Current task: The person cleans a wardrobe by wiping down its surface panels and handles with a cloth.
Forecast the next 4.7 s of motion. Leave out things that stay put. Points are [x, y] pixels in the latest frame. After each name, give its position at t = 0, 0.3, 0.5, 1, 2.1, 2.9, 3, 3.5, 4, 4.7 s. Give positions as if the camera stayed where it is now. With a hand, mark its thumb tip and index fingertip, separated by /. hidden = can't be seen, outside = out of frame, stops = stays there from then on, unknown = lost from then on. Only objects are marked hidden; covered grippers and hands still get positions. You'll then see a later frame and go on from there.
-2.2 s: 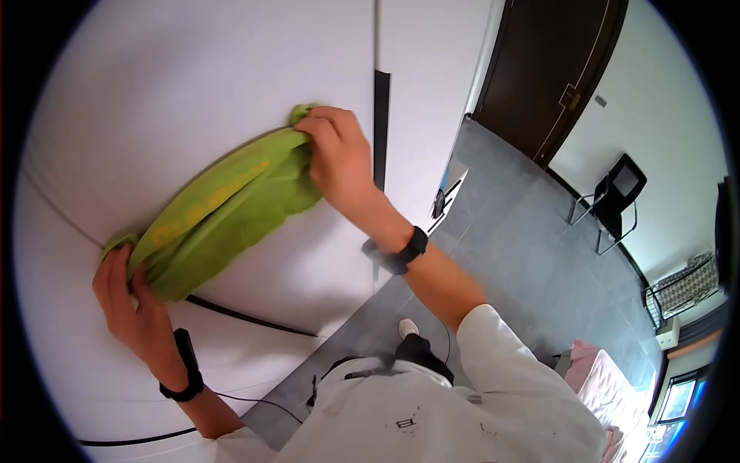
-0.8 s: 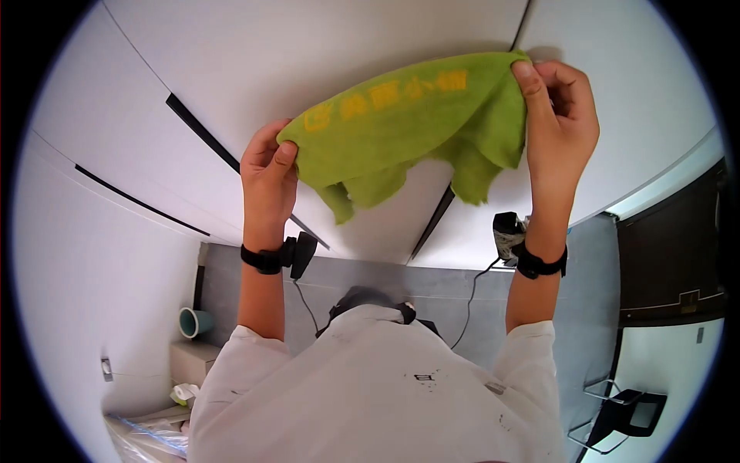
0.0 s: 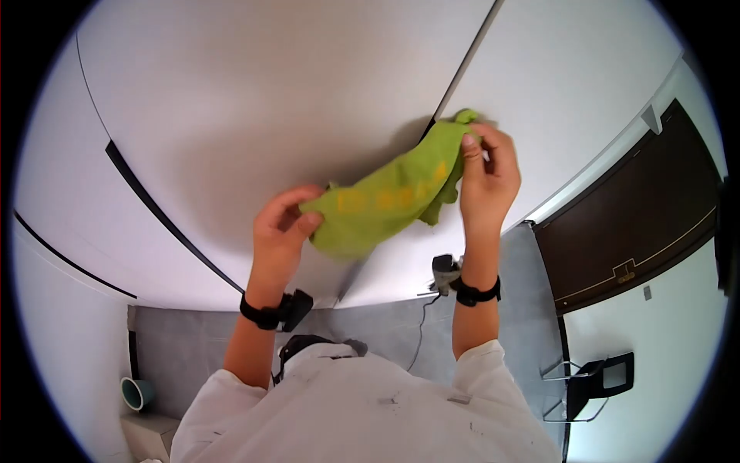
green cloth with yellow lettering: [391, 194] [400, 209] [382, 211] [369, 204] [340, 247] [236, 206] [196, 188] [142, 160] [118, 169] [110, 177]
left hand: [317, 217]/[314, 195] [326, 257]/[322, 238] [303, 263]/[298, 242] [265, 256]/[260, 238] [281, 269]/[282, 259] [186, 230]/[180, 214] [143, 216]/[137, 206] [135, 156]/[128, 143] [93, 205]/[88, 186] [81, 198]/[86, 191]
right hand: [470, 135]/[473, 128] [458, 157]/[461, 144] [448, 160]/[454, 145] [446, 160]/[451, 143] [401, 219]/[405, 207] [295, 184]/[299, 171] [254, 167]/[257, 150] [149, 114]/[148, 97] [166, 109]/[166, 89] [152, 111]/[167, 103]

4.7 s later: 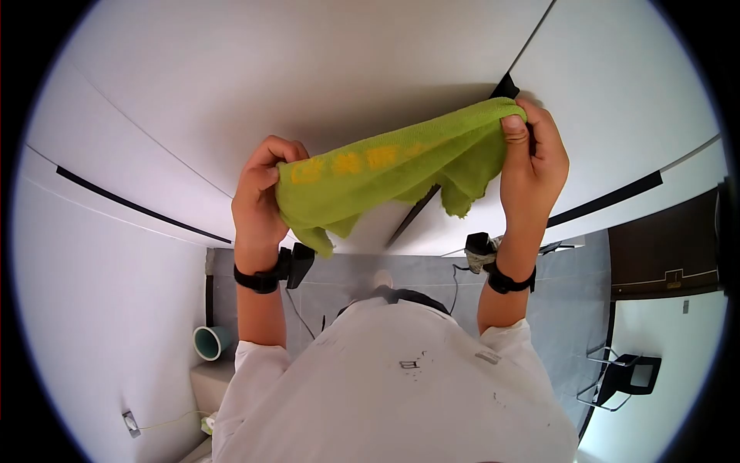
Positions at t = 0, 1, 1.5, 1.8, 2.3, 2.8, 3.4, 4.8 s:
green cloth with yellow lettering: [395, 164] [401, 176] [395, 190] [385, 195] [407, 177] [416, 152] [442, 148] [415, 165]
left hand: [275, 176]/[291, 166] [310, 209]/[299, 202] [329, 210]/[308, 196] [328, 217]/[334, 200] [343, 192]/[338, 169] [315, 156]/[309, 138] [317, 173]/[310, 160] [301, 169]/[290, 137]
right hand: [505, 110]/[511, 105] [516, 110]/[526, 99] [507, 128]/[525, 105] [505, 125]/[522, 103] [502, 122]/[518, 105] [503, 131]/[523, 117] [510, 137]/[537, 119] [520, 141]/[540, 132]

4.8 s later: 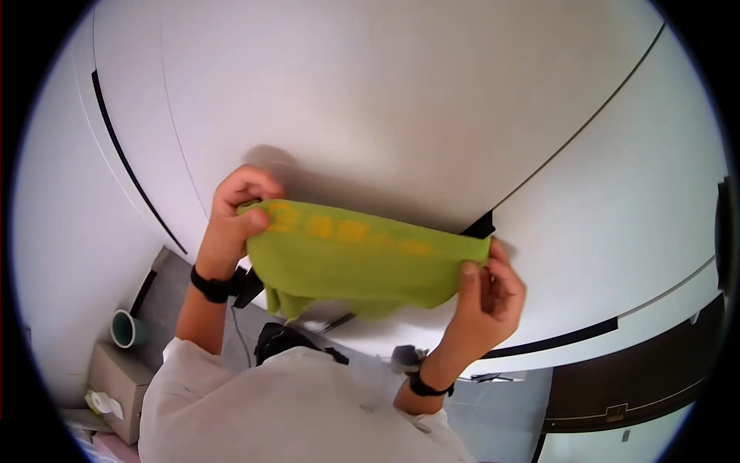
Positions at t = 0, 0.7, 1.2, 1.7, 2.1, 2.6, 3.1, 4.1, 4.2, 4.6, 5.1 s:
green cloth with yellow lettering: [358, 257] [357, 236] [382, 245] [399, 239] [386, 253] [392, 250] [395, 252] [379, 252] [348, 237] [347, 238] [352, 259]
left hand: [262, 218]/[269, 188] [259, 201]/[254, 173] [282, 206]/[286, 180] [304, 208]/[308, 183] [300, 211]/[301, 184] [292, 209]/[287, 188] [293, 197]/[277, 148] [270, 215]/[271, 171] [247, 199]/[254, 159] [250, 194]/[262, 166] [284, 244]/[305, 216]
right hand: [468, 267]/[491, 262] [492, 256]/[507, 251] [502, 269]/[515, 274] [481, 258]/[509, 255] [483, 266]/[486, 253] [466, 260]/[497, 251] [485, 262]/[489, 259] [459, 269]/[473, 262] [442, 252]/[454, 243] [436, 264]/[461, 250] [431, 256]/[450, 253]

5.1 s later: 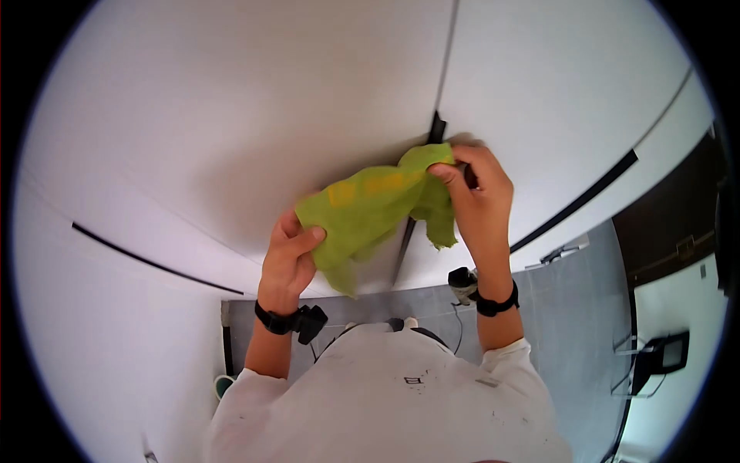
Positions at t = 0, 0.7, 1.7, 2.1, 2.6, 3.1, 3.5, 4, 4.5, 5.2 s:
green cloth with yellow lettering: [376, 206] [424, 246] [179, 295] [121, 270] [90, 247] [92, 239] [115, 246] [118, 254] [211, 306] [359, 269]
left hand: [315, 227]/[318, 195] [376, 235]/[386, 230] [148, 326]/[156, 297] [112, 276]/[110, 262] [90, 248]/[92, 242] [95, 240]/[93, 229] [108, 255]/[114, 245] [121, 283]/[119, 268] [191, 320]/[191, 305] [319, 292]/[330, 277]
right hand: [438, 167]/[453, 157] [475, 236]/[471, 247] [183, 259]/[188, 234] [118, 248]/[119, 240] [93, 239]/[88, 214] [89, 234]/[90, 221] [118, 231]/[116, 221] [116, 240]/[112, 225] [239, 299]/[247, 294] [396, 231]/[411, 233]

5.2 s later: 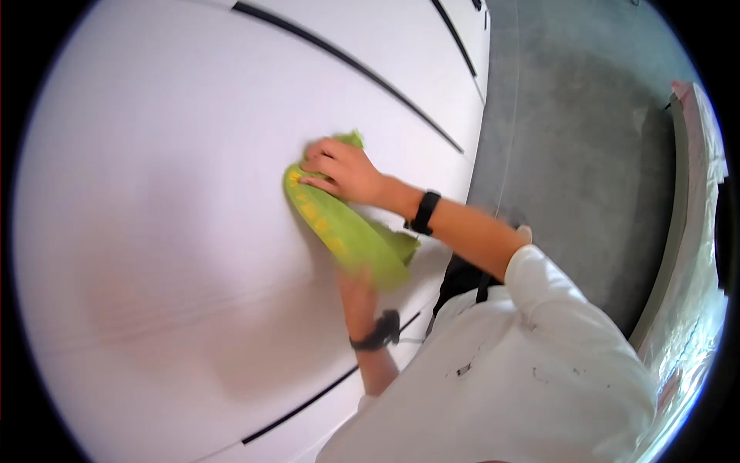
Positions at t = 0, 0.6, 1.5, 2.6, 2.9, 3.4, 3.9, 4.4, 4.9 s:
green cloth with yellow lettering: [345, 226] [381, 31] outside hidden hidden hidden hidden hidden hidden
left hand: [362, 272]/[358, 254] [404, 51]/[408, 56] outside outside outside unknown
right hand: [308, 183]/[311, 170] outside outside unknown

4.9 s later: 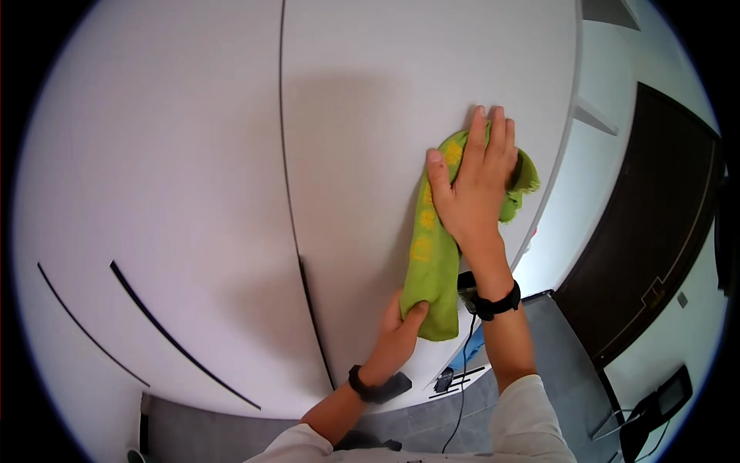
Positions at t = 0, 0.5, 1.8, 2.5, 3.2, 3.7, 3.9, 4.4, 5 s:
green cloth with yellow lettering: [445, 226] [426, 225] [165, 279] [84, 287] [45, 278] [36, 268] [36, 264] [43, 274] [49, 288]
left hand: [421, 303]/[421, 285] [407, 309]/[407, 291] [210, 369]/[216, 337] [99, 334]/[105, 318] [58, 313]/[61, 305] [45, 299]/[49, 295] [46, 297]/[50, 291] [54, 296]/[55, 290] [54, 293]/[54, 288]
right hand: [435, 154]/[481, 110] [399, 165]/[437, 112] [137, 185]/[125, 124] [74, 223]/[56, 192] [36, 243]/[31, 228] [28, 244]/[25, 238] [28, 239]/[26, 234] [35, 257]/[32, 254] [46, 274]/[44, 271]

